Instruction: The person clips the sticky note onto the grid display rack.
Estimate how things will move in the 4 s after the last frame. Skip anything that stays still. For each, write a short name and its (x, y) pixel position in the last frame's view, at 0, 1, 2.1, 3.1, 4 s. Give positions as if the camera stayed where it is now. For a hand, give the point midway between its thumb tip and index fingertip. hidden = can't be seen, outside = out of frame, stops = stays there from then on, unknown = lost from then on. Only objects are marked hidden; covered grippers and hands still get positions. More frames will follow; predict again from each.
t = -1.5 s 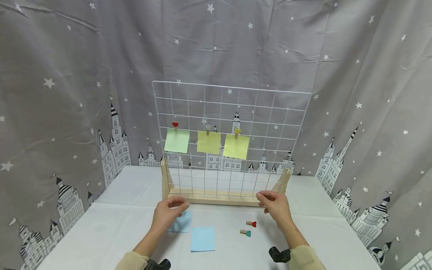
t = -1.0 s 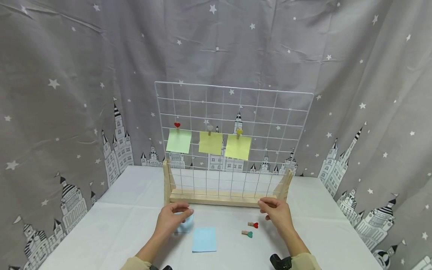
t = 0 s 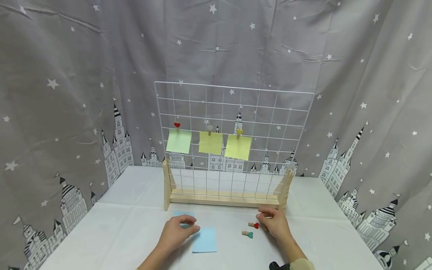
blue sticky note: (205, 240) (206, 241) (203, 237) (206, 227) (218, 215)
wooden clip with red heart: (254, 225) (252, 224) (253, 220) (261, 214) (261, 210)
left hand: (190, 224) (190, 232) (189, 224) (192, 213) (204, 201)
right hand: (249, 213) (246, 224) (248, 221) (253, 212) (254, 204)

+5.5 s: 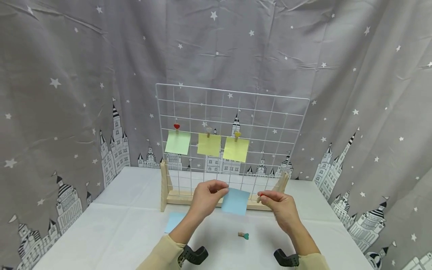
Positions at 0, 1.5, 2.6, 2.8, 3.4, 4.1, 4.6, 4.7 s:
blue sticky note: (236, 202) (250, 188) (255, 180) (257, 175) (262, 166) (264, 156) stops
wooden clip with red heart: (259, 198) (271, 172) (274, 162) (275, 158) (275, 151) (276, 144) (273, 139) (273, 139)
left hand: (221, 188) (234, 175) (240, 167) (243, 162) (248, 153) (249, 145) stops
right hand: (252, 195) (265, 170) (270, 160) (270, 157) (270, 149) (271, 142) (269, 139) (268, 138)

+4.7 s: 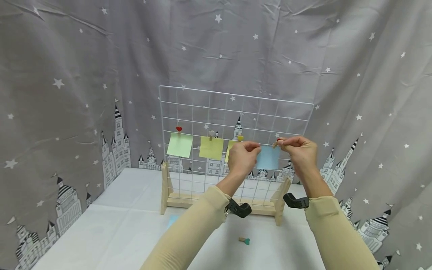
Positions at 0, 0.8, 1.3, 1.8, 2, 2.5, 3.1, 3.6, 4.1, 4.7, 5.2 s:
left hand: (252, 147) (252, 144) (252, 145) (252, 145) (252, 145) (250, 145) (250, 146) (247, 148) (240, 152) (234, 157) (228, 161)
right hand: (272, 142) (266, 142) (265, 143) (264, 143) (264, 143) (263, 144) (266, 139) (270, 140) (270, 147) (267, 156) (265, 163)

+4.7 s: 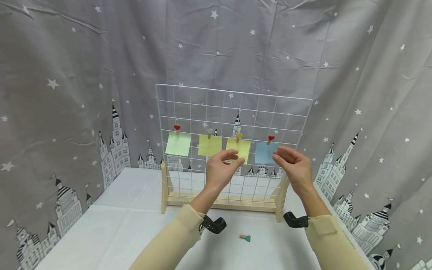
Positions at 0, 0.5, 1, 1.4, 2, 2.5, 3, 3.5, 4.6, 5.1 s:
left hand: (233, 155) (228, 159) (219, 164) (208, 167) (193, 169) (182, 174) (175, 186) (171, 197) (167, 210) (169, 213)
right hand: (267, 153) (265, 160) (262, 170) (260, 179) (256, 185) (253, 192) (250, 201) (247, 208) (240, 227) (238, 234)

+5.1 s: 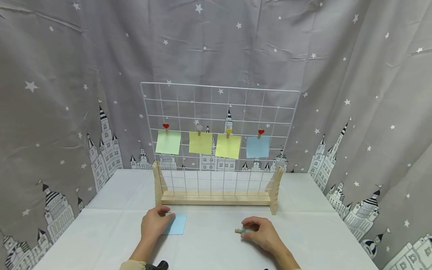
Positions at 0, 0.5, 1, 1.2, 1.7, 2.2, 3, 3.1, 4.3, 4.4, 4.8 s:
blue sticky note: (174, 224) (174, 224) (175, 224) (175, 223) (180, 221) (183, 220) (189, 218) (190, 218) (217, 209) (219, 208) (225, 207)
wooden clip with green heart: (240, 231) (240, 231) (240, 231) (240, 231) (242, 227) (246, 224) (246, 219) (246, 218) (258, 208) (258, 207) (262, 205)
left hand: (163, 212) (163, 213) (161, 214) (161, 214) (166, 212) (171, 210) (177, 209) (177, 209) (203, 197) (206, 196) (212, 195)
right hand: (233, 229) (234, 231) (233, 230) (233, 230) (235, 227) (238, 224) (239, 217) (240, 216) (252, 205) (253, 204) (255, 201)

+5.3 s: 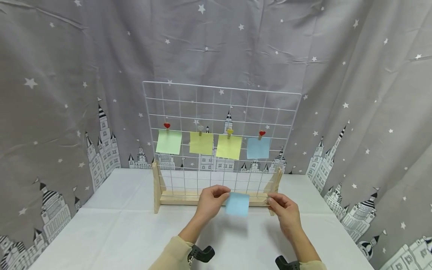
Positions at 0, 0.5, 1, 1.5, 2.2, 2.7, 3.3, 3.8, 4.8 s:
blue sticky note: (238, 205) (249, 198) (259, 192) (266, 185) (271, 174) (275, 165) (278, 158) (282, 154) (282, 151)
wooden clip with green heart: (267, 200) (273, 193) (278, 187) (285, 175) (287, 160) (287, 155) (288, 148) (286, 140) (286, 137)
left hand: (221, 191) (234, 186) (243, 179) (250, 172) (256, 162) (260, 153) (263, 147) (266, 143) (265, 141)
right hand: (259, 197) (264, 192) (270, 184) (279, 171) (282, 157) (282, 152) (283, 144) (281, 136) (279, 135)

